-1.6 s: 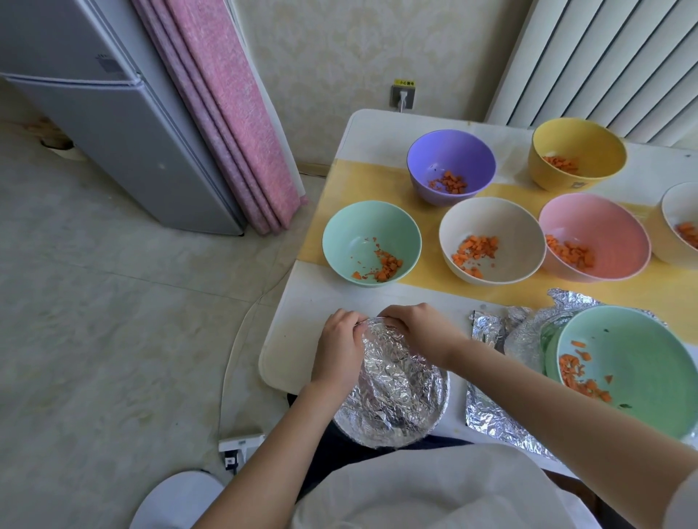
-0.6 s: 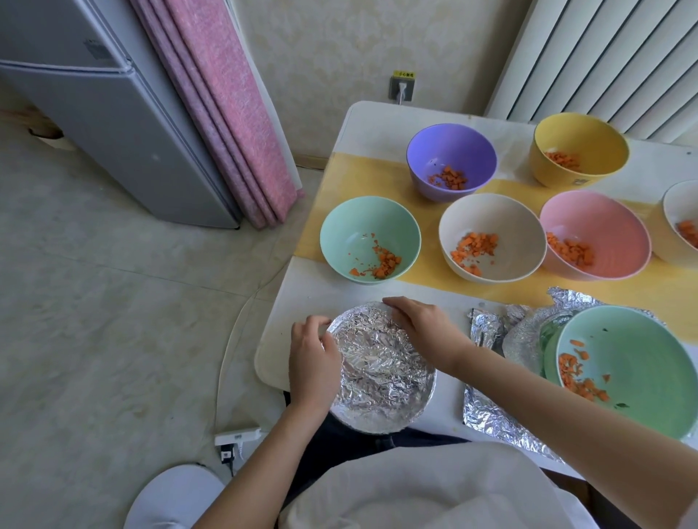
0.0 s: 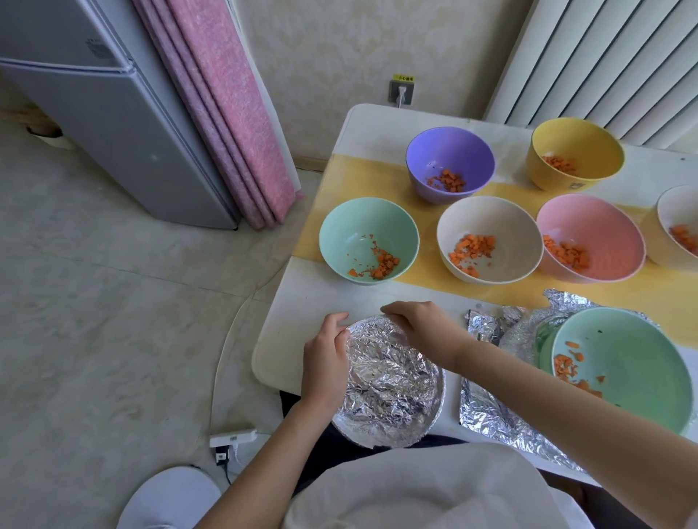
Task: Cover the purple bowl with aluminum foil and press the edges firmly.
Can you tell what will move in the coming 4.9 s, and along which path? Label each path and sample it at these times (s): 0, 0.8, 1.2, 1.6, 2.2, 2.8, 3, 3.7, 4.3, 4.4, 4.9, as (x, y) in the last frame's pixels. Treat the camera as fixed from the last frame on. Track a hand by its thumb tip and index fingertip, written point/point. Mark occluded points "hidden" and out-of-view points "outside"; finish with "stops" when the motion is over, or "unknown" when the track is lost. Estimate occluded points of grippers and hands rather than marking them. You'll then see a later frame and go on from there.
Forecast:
left hand: (342, 327)/(347, 313) (361, 331)/(364, 330) (370, 329)/(374, 330) (352, 330)/(358, 328) (343, 335)/(351, 335) (360, 316)/(361, 320) (365, 318)/(369, 313) (373, 320)/(372, 319) (366, 322)/(367, 325) (367, 322)/(368, 325) (369, 319)/(367, 308)
right hand: (390, 315)/(382, 306) (408, 321)/(379, 314) (404, 323)/(376, 315) (386, 323)/(355, 315) (394, 314)/(380, 312) (392, 309)/(384, 303) (389, 315)/(375, 304) (408, 317)/(377, 305) (399, 323)/(372, 310) (390, 318)/(373, 306) (413, 325)/(374, 305)

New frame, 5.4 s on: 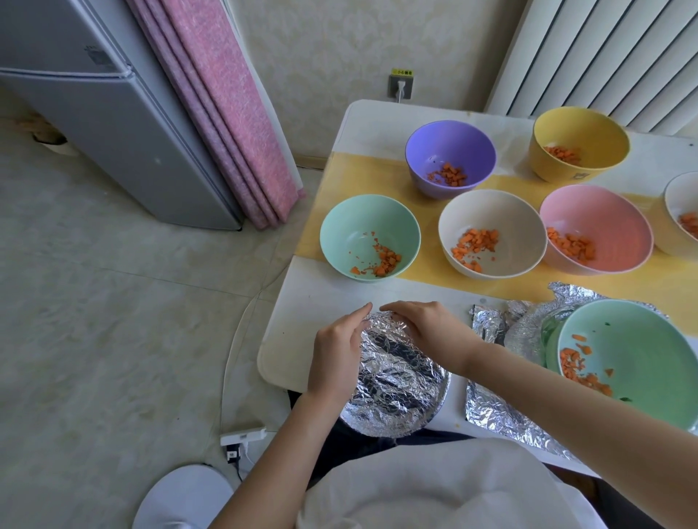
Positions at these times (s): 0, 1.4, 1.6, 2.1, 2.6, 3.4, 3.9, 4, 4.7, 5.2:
foil-covered bowl: (392, 374) (386, 376) (387, 376) (388, 377) (389, 377) (401, 381) (408, 381) (409, 381) (408, 381) (400, 379)
left hand: (354, 324)/(363, 298) (338, 323)/(348, 316) (338, 322)/(349, 312) (342, 322)/(351, 308) (345, 319)/(349, 334) (358, 324)/(361, 325) (370, 326)/(368, 330) (371, 325)/(369, 330) (368, 323)/(372, 328) (359, 325)/(360, 329)
right hand: (405, 320)/(380, 304) (388, 311)/(382, 314) (387, 312)/(375, 310) (381, 314)/(362, 309) (384, 313)/(380, 314) (393, 314)/(383, 311) (401, 320)/(381, 307) (393, 316)/(376, 306) (385, 314)/(372, 312) (387, 310)/(375, 310)

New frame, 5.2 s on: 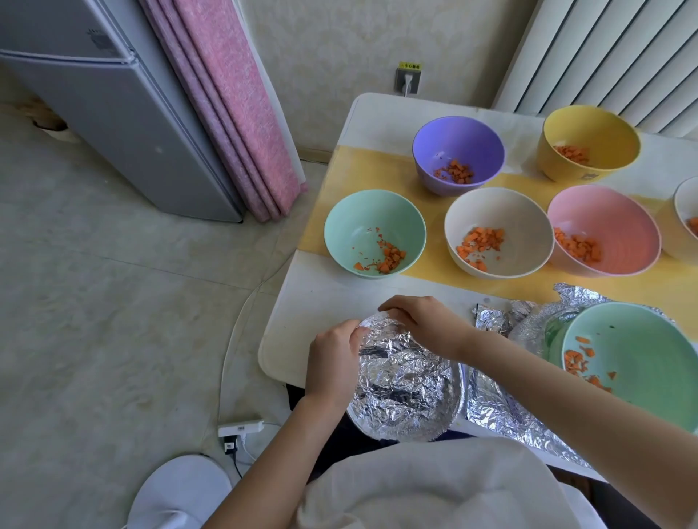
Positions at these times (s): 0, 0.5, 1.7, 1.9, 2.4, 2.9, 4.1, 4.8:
foil-covered bowl: (402, 376) (397, 376) (399, 376) (398, 377) (396, 375) (403, 380) (389, 370) (384, 375)
left hand: (362, 321)/(364, 326) (352, 321)/(357, 312) (357, 326)/(357, 312) (357, 326)/(358, 311) (356, 317)/(363, 309) (365, 322)/(374, 312) (360, 315)/(365, 297) (383, 304)/(382, 309)
right hand: (391, 307)/(378, 307) (385, 311)/(371, 307) (397, 311)/(385, 310) (405, 316)/(385, 312) (384, 306)/(371, 304) (385, 307)/(370, 313) (394, 309)/(389, 300) (402, 309)/(401, 309)

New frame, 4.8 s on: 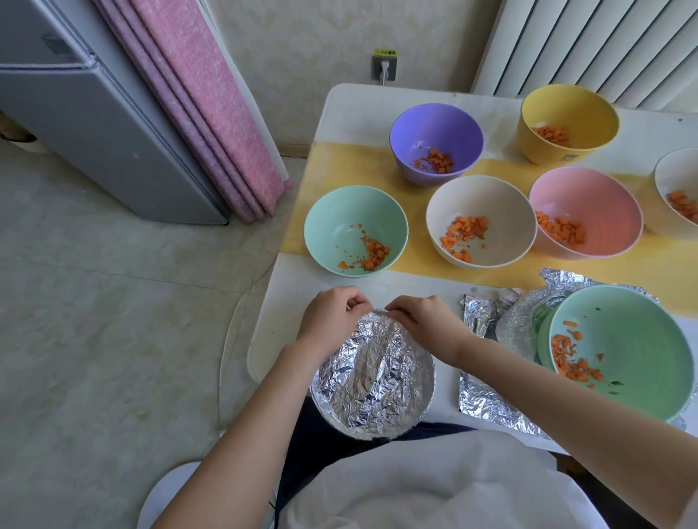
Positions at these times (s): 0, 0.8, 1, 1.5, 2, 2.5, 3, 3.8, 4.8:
foil-covered bowl: (373, 375) (374, 374) (375, 374) (378, 376) (381, 378) (397, 377) (405, 377) (412, 376) (401, 374)
left hand: (368, 303)/(367, 309) (343, 314)/(350, 307) (334, 316)/(345, 321) (332, 320)/(339, 327) (331, 325)/(332, 332) (345, 329)/(349, 334) (350, 331)/(354, 329) (353, 332)/(358, 337) (342, 339)/(347, 340)
right hand: (388, 307)/(387, 307) (390, 309)/(384, 312) (390, 307)/(372, 302) (379, 312)/(357, 310) (373, 315)/(346, 311) (377, 311)/(355, 314) (373, 314)/(355, 316) (371, 312)/(364, 315) (375, 306)/(370, 310)

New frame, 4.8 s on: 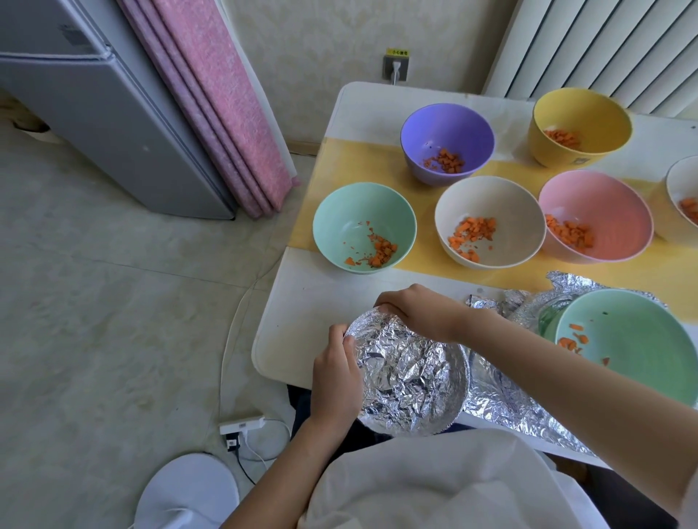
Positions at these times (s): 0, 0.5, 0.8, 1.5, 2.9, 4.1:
foil-covered bowl: (406, 371) (404, 372) (406, 379) (368, 361) (347, 343) (346, 351)
left hand: (348, 333)/(353, 335) (350, 321)/(360, 320) (348, 330)/(358, 328) (309, 345)/(323, 342) (313, 289)/(318, 284) (323, 291)/(316, 300)
right hand: (381, 302)/(376, 306) (377, 302)/(368, 301) (385, 309)/(374, 308) (378, 302)/(371, 291) (354, 284)/(351, 284) (356, 295)/(343, 281)

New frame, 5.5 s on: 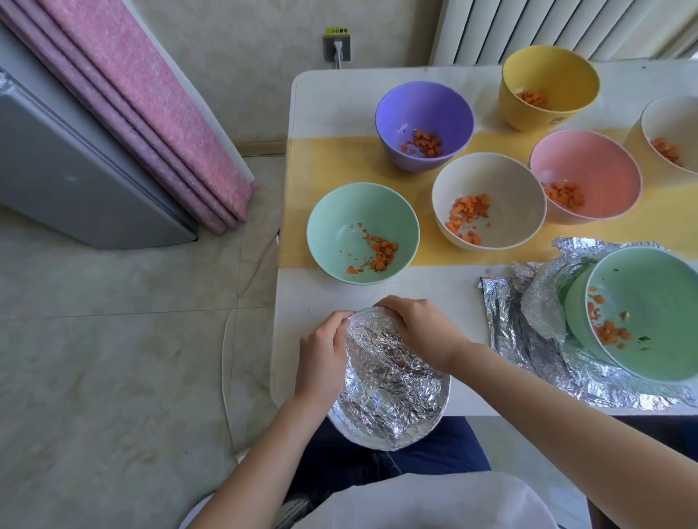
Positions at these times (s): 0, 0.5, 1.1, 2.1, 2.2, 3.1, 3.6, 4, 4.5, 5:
foil-covered bowl: (388, 378) (391, 377) (394, 371) (396, 367) (398, 367) (400, 212) (308, 111) (302, 86) (320, 87) (325, 90)
left hand: (343, 320)/(354, 310) (346, 318)/(357, 309) (339, 323)/(347, 308) (339, 321)/(350, 308) (342, 321)/(352, 308) (311, 175)/(318, 156) (229, 96)/(234, 80) (241, 75)/(246, 68) (301, 173)/(295, 157) (299, 181)/(298, 160)
right hand: (388, 308)/(372, 301) (388, 304)/(378, 301) (412, 306)/(400, 305) (439, 326)/(441, 353) (441, 326)/(435, 348) (470, 201)/(453, 185) (375, 114)/(363, 129) (361, 87)/(364, 102) (364, 83)/(364, 83) (371, 83)/(370, 98)

